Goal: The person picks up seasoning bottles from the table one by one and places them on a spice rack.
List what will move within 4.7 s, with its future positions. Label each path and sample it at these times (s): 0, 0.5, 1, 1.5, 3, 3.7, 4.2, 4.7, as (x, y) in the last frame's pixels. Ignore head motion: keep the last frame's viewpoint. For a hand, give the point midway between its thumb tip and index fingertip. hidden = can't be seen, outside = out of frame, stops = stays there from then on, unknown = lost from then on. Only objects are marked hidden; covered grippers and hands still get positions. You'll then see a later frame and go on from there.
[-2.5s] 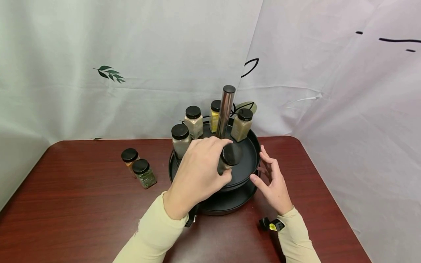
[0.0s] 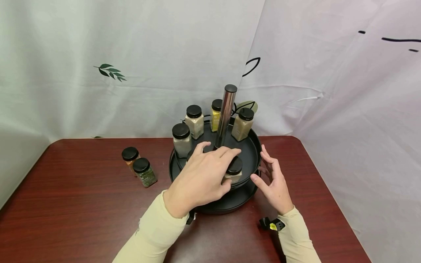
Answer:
left hand: (231, 165) (222, 162) (172, 150) (147, 148) (121, 149) (126, 154) (125, 157) (123, 162)

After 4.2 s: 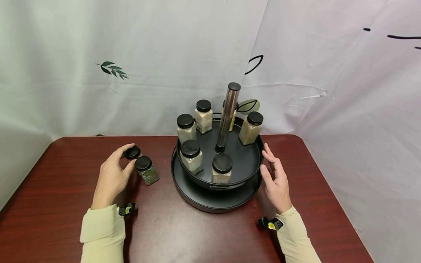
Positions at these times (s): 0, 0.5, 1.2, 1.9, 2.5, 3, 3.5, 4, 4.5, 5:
orange spice jar with black lid: (134, 156) (137, 160) (134, 162) (132, 162) (125, 159) (123, 157) (124, 157) (130, 156) (146, 156) hidden
black two-tier rotating spice rack: (218, 159) (223, 160) (224, 160) (225, 160) (226, 160) stops
left hand: (128, 153) (126, 157) (121, 158) (118, 160) (108, 155) (103, 151) (99, 149) (103, 147) (110, 145) (127, 136)

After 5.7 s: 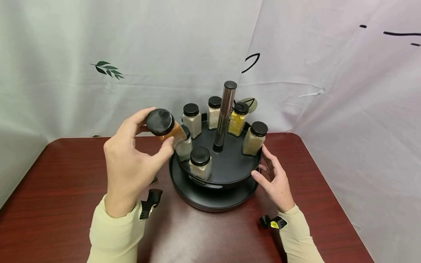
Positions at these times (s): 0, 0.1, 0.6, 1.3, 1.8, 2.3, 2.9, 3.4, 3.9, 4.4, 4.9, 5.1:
orange spice jar with black lid: (167, 127) (171, 126) (191, 125) (214, 134) (221, 144) (224, 150) (226, 159) (226, 163) (225, 165) (221, 166) stops
left hand: (157, 123) (162, 122) (181, 119) (207, 132) (217, 142) (223, 148) (226, 157) (226, 162) (225, 163) (225, 164) (219, 158) (211, 154)

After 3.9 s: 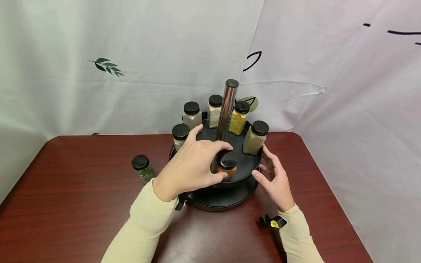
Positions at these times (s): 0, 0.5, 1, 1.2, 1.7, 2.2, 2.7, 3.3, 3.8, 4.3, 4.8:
green herb jar with black lid: (143, 168) (143, 168) (143, 168) (143, 168) (143, 168) (143, 168) (143, 168) (143, 168) (153, 175) (153, 176) (158, 179)
left hand: (225, 162) (226, 163) (220, 157) (212, 153) (180, 144) (159, 141) (150, 149) (143, 164) (140, 170) (139, 171) (141, 175)

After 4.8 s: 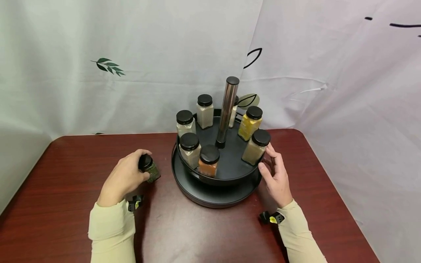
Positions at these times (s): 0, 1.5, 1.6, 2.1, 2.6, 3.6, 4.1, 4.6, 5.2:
green herb jar with black lid: (149, 168) (142, 157) (140, 154) (141, 144) (147, 136) (191, 120) (210, 124) (227, 130) (234, 150)
left hand: (143, 164) (135, 150) (133, 148) (125, 137) (127, 127) (172, 108) (198, 117) (220, 125) (229, 147)

